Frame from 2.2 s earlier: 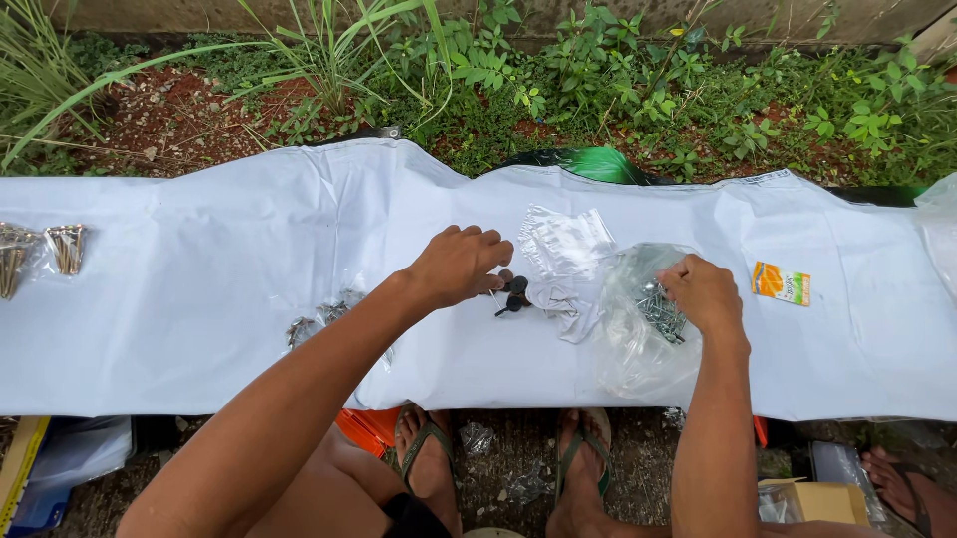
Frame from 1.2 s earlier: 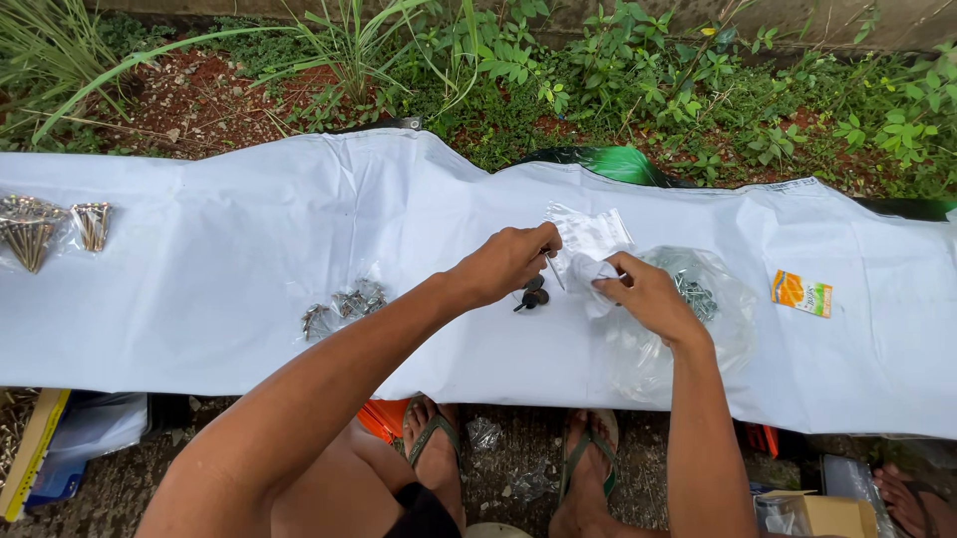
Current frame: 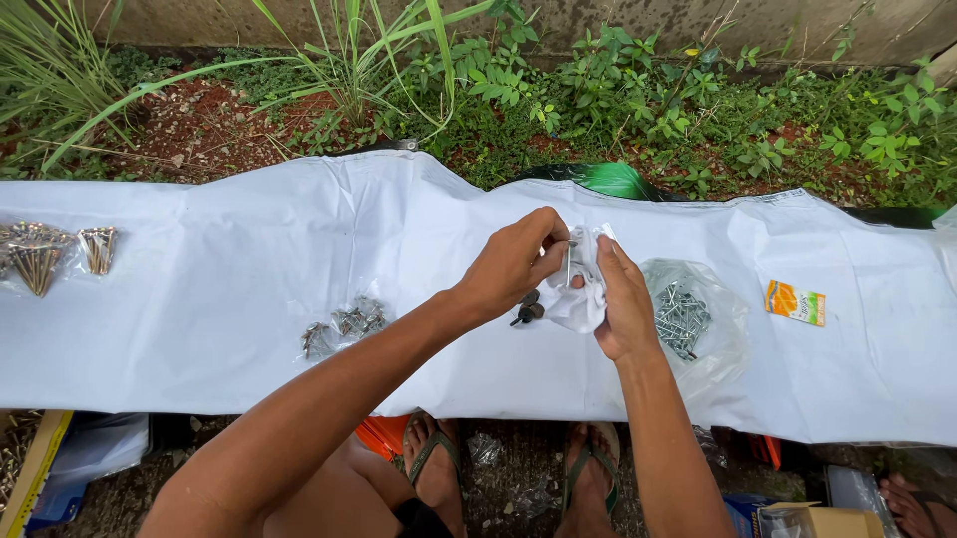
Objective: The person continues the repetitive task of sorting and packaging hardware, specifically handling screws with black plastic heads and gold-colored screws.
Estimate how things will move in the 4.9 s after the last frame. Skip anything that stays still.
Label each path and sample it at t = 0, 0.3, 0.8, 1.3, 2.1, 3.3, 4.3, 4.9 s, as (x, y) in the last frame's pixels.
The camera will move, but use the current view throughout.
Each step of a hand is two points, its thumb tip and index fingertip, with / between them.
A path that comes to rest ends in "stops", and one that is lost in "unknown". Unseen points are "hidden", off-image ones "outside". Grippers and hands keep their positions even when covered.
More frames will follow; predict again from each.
white cloth rag: (577, 293) (581, 285) (579, 264) (591, 254) (576, 324) (576, 324) (576, 326) (573, 265)
silver screw: (570, 265) (574, 253) (573, 245) (573, 237) (577, 282) (525, 266) hidden hidden
left hand: (561, 246)/(559, 245) (564, 250)/(563, 250) (555, 266)/(543, 265) (577, 244)/(571, 241) (571, 283)/(575, 282) (540, 278)/(539, 279) (547, 266)/(543, 270) (570, 254)/(562, 263)
right hand: (600, 233)/(581, 250) (578, 251)/(572, 257) (567, 266)/(569, 269) (603, 244)/(596, 248) (584, 279)/(581, 259) (562, 265)/(565, 264) (575, 322)/(578, 301) (576, 268)/(591, 265)

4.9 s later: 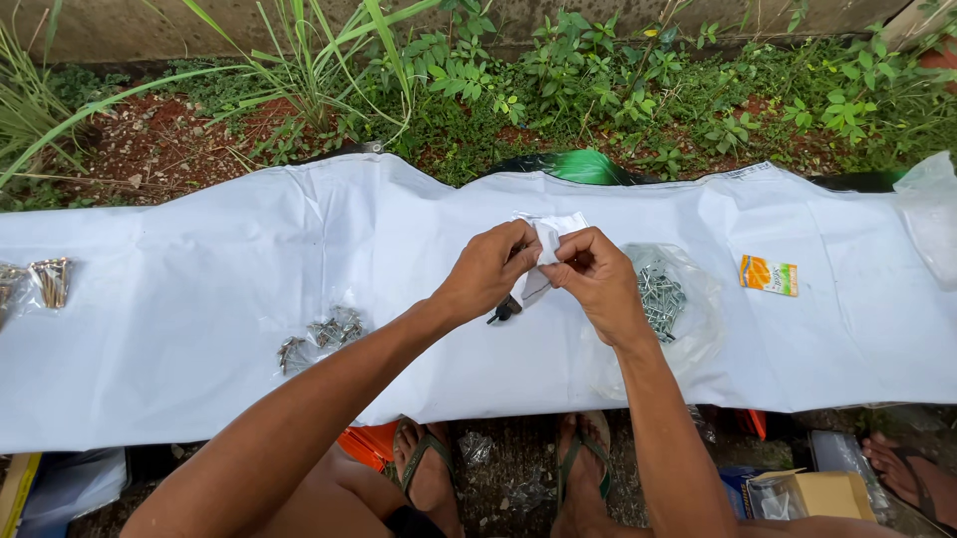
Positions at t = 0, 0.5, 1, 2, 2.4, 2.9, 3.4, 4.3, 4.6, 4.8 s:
white cloth rag: (541, 260) (526, 311) (534, 299) (547, 314) (534, 294) (554, 290) (567, 327) (542, 344) stops
silver screw: hidden hidden hidden hidden hidden hidden (503, 236) (539, 252) stops
black round washer cap: (526, 269) (525, 271) (532, 263) (534, 261) (542, 264) (553, 268) (526, 244) (555, 250) stops
left hand: (538, 249)/(531, 258) (520, 267)/(517, 274) (528, 267)/(524, 265) (534, 265)/(530, 267) (529, 266)/(521, 267) (544, 267)/(541, 271) (517, 248)/(517, 250) (533, 258)/(532, 256) stops
right hand: (545, 263)/(560, 259) (539, 259)/(535, 258) (553, 247)/(546, 251) (550, 243)/(549, 246) (535, 254)/(540, 249) (582, 238)/(579, 240) (556, 273)/(560, 288) (566, 242)/(561, 244) stops

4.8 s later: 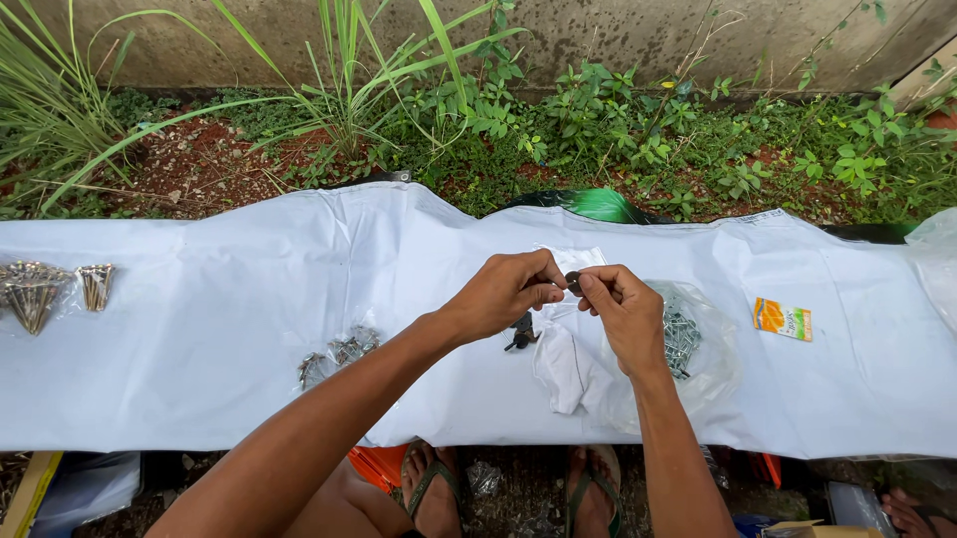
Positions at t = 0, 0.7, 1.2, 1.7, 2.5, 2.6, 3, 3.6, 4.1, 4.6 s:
left hand: (561, 291)/(559, 290) (563, 292)/(562, 291) (563, 300)/(557, 299) (566, 301)/(561, 297) (561, 306)/(556, 306) (558, 307)/(553, 306) (558, 306)/(551, 305) (572, 310)/(555, 254) (570, 323)/(555, 270) (564, 317)/(556, 269)
right hand: (585, 276)/(581, 278) (587, 276)/(583, 279) (586, 278)/(579, 280) (588, 276)/(581, 279) (583, 280)/(574, 285) (571, 281)/(566, 283) (571, 281)/(564, 282) (576, 273)/(573, 269) (562, 316)/(570, 273) (559, 314)/(572, 273)

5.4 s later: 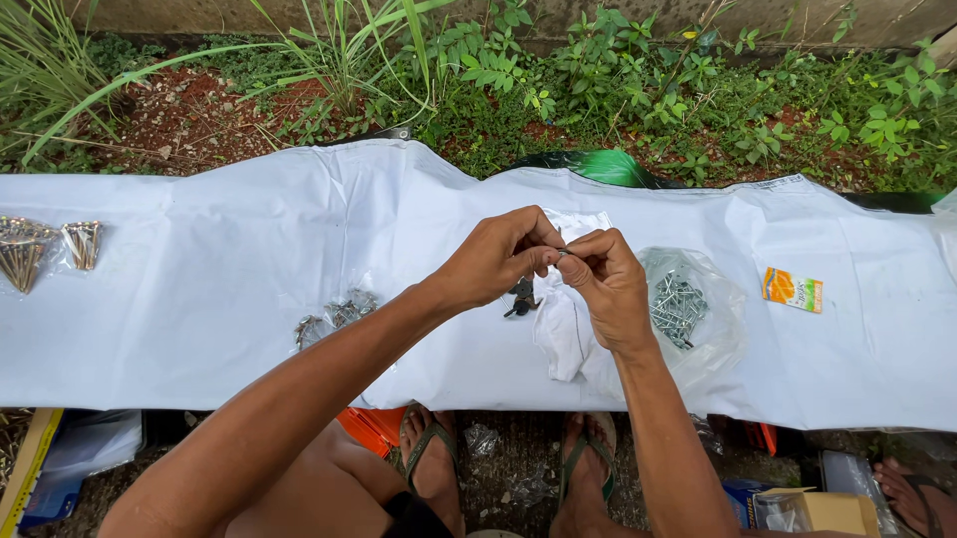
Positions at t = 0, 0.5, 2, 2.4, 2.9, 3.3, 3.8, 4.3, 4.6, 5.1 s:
white cloth rag: (565, 335) (565, 335) (565, 335) (578, 343) (572, 283) (563, 312) (587, 257) (573, 291) (699, 295) (696, 336)
silver screw: (561, 254) (533, 274) hidden hidden hidden hidden hidden hidden hidden hidden
black round washer cap: (562, 250) (533, 266) hidden hidden hidden hidden hidden hidden hidden hidden
black round washer cap: hidden hidden hidden (533, 292) hidden hidden hidden (582, 240) (560, 222) (569, 240)
left hand: (558, 254)/(557, 249) (529, 269)/(525, 267) (536, 277)/(536, 267) (527, 287)/(529, 294) (567, 251)/(557, 244) (564, 262)/(559, 258) (565, 247)/(561, 259) (574, 235)/(569, 245) (553, 219)/(552, 227) (565, 243)/(571, 235)
right hand: (565, 255)/(572, 253) (534, 275)/(540, 271) (540, 265)/(544, 268) (574, 314)/(581, 308) (571, 246)/(575, 247) (582, 249)/(568, 269) (586, 240)/(598, 250) (581, 244)/(583, 276) (686, 265)/(700, 252) (690, 290)/(690, 293)

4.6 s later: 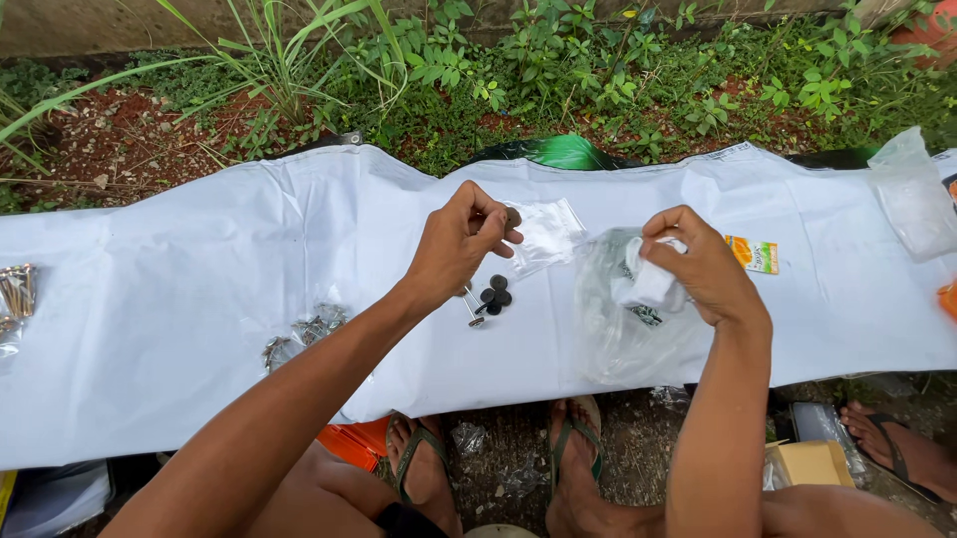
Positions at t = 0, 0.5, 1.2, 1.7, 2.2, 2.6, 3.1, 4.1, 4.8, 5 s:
white cloth rag: (653, 275) (660, 313) (550, 279) (541, 277) (523, 277) (532, 257) (513, 294) (548, 274) (549, 273) (533, 293)
black round washer cap: (510, 218) (524, 234) (500, 252) hidden hidden hidden hidden hidden (515, 238) (517, 258)
silver screw: hidden hidden (530, 269) (531, 243) (522, 240) (515, 238) (506, 235) (485, 232) (509, 255) (507, 265)
left hand: (503, 216)/(503, 224) (521, 238)/(526, 229) (526, 261)/(524, 249) (515, 249)/(513, 248) (510, 234)/(507, 243) (487, 223)/(486, 231) (493, 209)/(488, 214) (474, 203)/(471, 210) (504, 237)/(503, 239) (507, 256)/(505, 260)
right hand: (642, 245)/(654, 230) (652, 267)/(653, 270) (538, 251)/(542, 243) (541, 247)/(548, 223) (528, 248)/(540, 250) (570, 228)/(542, 229) (510, 257)/(521, 237) (535, 269)/(546, 262) (545, 261)/(554, 261) (535, 274)/(533, 238)

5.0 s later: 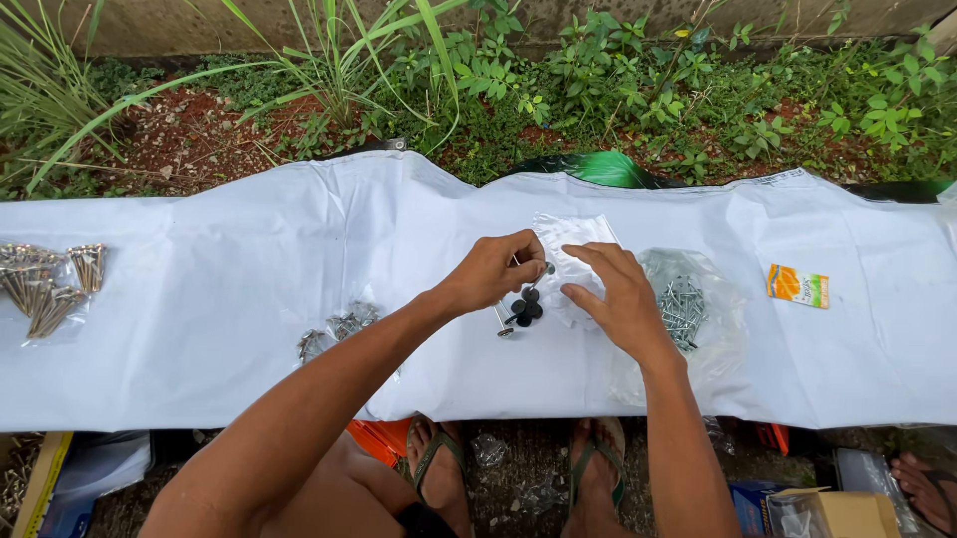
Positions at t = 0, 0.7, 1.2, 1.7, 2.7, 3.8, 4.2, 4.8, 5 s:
black round washer cap: (549, 269) (549, 244) (552, 244) (552, 242) (555, 252) (562, 253) (547, 260) (539, 271) (513, 288)
silver screw: (538, 275) (557, 257) (560, 257) (560, 256) (556, 261) (563, 263) (549, 266) (540, 258) hidden
left hand: (538, 266)/(537, 270) (538, 249)/(547, 240) (542, 246)/(545, 244) (543, 242)/(546, 241) (544, 256)/(551, 252) (571, 282)/(564, 249) (553, 274)/(546, 259) (545, 288)/(530, 273) (515, 304)/(501, 294)
right hand: (566, 286)/(566, 250) (569, 267)/(568, 274) (574, 266)/(572, 275) (573, 267)/(573, 276) (559, 267)/(557, 274) (561, 272)/(570, 252) (545, 266)/(554, 262) (531, 281)/(545, 274) (504, 296)/(520, 294)

